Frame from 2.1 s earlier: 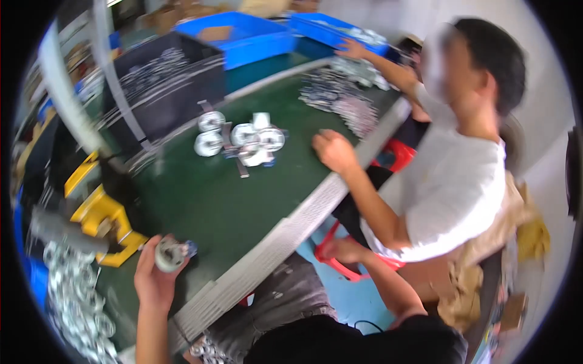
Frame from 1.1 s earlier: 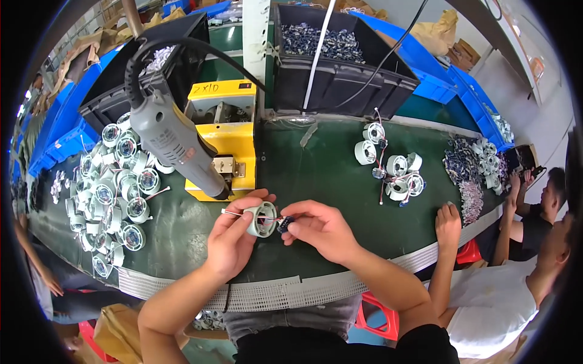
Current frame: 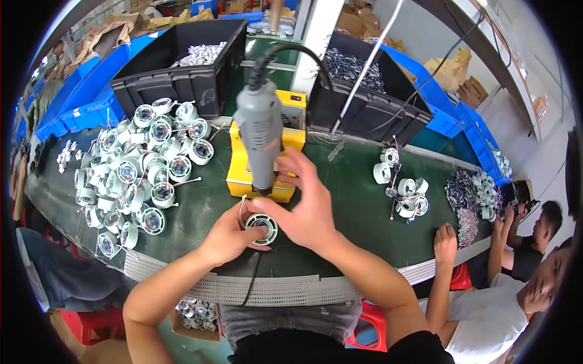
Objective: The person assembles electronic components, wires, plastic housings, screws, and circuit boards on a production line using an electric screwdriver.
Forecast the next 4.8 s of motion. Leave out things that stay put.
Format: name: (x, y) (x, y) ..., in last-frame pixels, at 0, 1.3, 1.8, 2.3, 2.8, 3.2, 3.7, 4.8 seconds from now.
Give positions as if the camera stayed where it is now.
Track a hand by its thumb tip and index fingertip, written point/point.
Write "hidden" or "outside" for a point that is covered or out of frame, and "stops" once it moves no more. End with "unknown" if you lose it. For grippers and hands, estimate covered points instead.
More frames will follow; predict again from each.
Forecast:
grey electric screwdriver: (260, 135) (284, 164) (280, 165) (300, 173) (215, 120) stops
round white housing with wired circuit board: (261, 229) (250, 217) (251, 214) (204, 194) hidden hidden hidden hidden
round white housing with wired circuit board: hidden hidden hidden hidden hidden (373, 216) (347, 236) (285, 220)
round white housing with wired circuit board: hidden hidden hidden hidden hidden hidden (343, 218) (326, 259)
left hand: (266, 229)/(268, 211) (251, 208)/(257, 204) (252, 207)/(258, 199) (208, 195)/(212, 175) (184, 186)/(188, 169) (240, 252)/(245, 246) (312, 261)/(312, 238) (292, 233)/(297, 207)
right hand: (260, 198)/(289, 151) (251, 188)/(272, 153) (248, 190)/(266, 161) (299, 200)/(309, 160) (397, 205)/(410, 190) (364, 226)/(376, 210) (342, 245)/(355, 240) (304, 221)/(299, 207)

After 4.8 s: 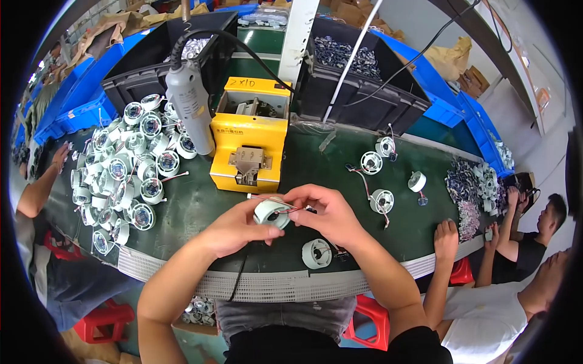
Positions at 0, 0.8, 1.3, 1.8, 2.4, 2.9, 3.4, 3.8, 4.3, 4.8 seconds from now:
grey electric screwdriver: (190, 109) (190, 109) (190, 109) (190, 109) (190, 109) (190, 109) (195, 107) (284, 98) (274, 113) (266, 156)
round white housing with wired circuit board: (272, 215) (266, 215) (271, 225) (266, 199) (277, 208) (282, 211) (244, 216) stops
left hand: (278, 229)/(286, 201) (256, 197)/(281, 198) (263, 196)/(280, 212) (243, 184)/(254, 172) (263, 199)/(278, 185) (270, 207)/(277, 176) (246, 213)/(253, 202) (247, 209)/(250, 200) stops
right hand: (292, 216)/(287, 201) (302, 210)/(298, 218) (285, 239)/(295, 236) (286, 209)/(290, 197) (286, 209)/(286, 202) (283, 211)/(287, 193) (192, 151)/(220, 101) (259, 103)/(285, 83) (245, 130)/(261, 114) (237, 176)/(252, 151)

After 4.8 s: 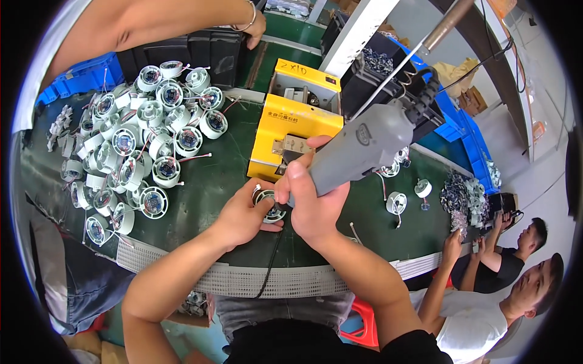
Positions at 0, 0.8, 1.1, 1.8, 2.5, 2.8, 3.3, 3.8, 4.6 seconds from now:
grey electric screwdriver: (351, 153) (285, 123) stops
round white housing with wired circuit board: (271, 206) (226, 162) hidden hidden hidden hidden hidden hidden hidden
round white housing with wired circuit board: (344, 251) (344, 251) (344, 251) (325, 220) (323, 237) (347, 231) (326, 211) (321, 210) (342, 204)
left hand: (273, 197)/(276, 191) (229, 162)/(226, 142) (162, 121)/(164, 73) outside outside (328, 220)/(326, 203) (324, 210)/(326, 197) (322, 211)/(322, 192) (357, 206)/(332, 168)
right hand: (292, 166)/(309, 142) (310, 195)/(346, 141) (340, 256)/(366, 214) (320, 233)/(319, 200) (318, 251)/(314, 213) (340, 251)/(336, 199) (336, 206)/(330, 191) (336, 208)/(330, 205) (341, 192)/(333, 186)

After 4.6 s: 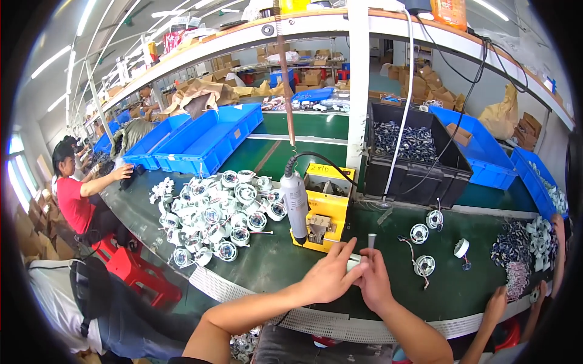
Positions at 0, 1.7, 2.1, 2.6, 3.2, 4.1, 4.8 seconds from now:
round white housing with wired circuit board: (355, 265) hidden hidden (366, 263) (342, 262) (339, 258) (340, 263)
left hand: (364, 265)/(352, 238) outside/(414, 325) (395, 318)/(399, 300) (355, 267)/(364, 248) (328, 263)/(330, 242) (326, 248)/(341, 247) (333, 251)/(345, 253)
right hand: (363, 258)/(360, 254) (334, 283)/(331, 276) (339, 281)/(336, 275) (364, 262)/(356, 256) (338, 253)/(333, 250) (355, 262)/(350, 256) (347, 271)/(354, 273)

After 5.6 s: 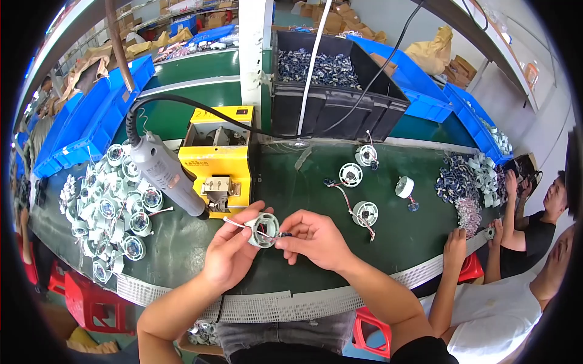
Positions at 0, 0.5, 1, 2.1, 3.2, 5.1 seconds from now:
grey electric screwdriver: (167, 176) (167, 176) (167, 176) (190, 186) (236, 196) (152, 153)
round white housing with wired circuit board: (262, 230) (270, 240) (233, 248) (227, 233) hidden hidden
left hand: (249, 232)/(255, 210) (260, 245)/(269, 208) (234, 243)/(242, 232) (226, 227)/(233, 220) (111, 177)/(95, 154) unknown
right hand: (280, 241)/(277, 229) (277, 239)/(283, 229) (214, 218)/(226, 171) (206, 206)/(220, 169) (240, 227)/(257, 187) (351, 218)/(368, 191)

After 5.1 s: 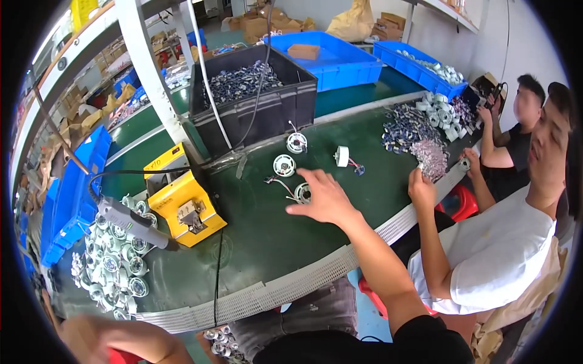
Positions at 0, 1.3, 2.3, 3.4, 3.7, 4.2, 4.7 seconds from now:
grey electric screwdriver: (135, 224) (135, 224) (135, 224) (135, 224) (114, 205) (148, 181) (155, 189)
round white housing with wired circuit board: (304, 193) (232, 251) (224, 242) (236, 246) (226, 260) (234, 251) (231, 251)
right hand: (295, 203)/(303, 174) (245, 258)/(252, 253) (239, 245)/(232, 235) (224, 232)/(225, 231) (140, 219)/(140, 187) (164, 178)/(172, 170) (170, 186)/(177, 169)

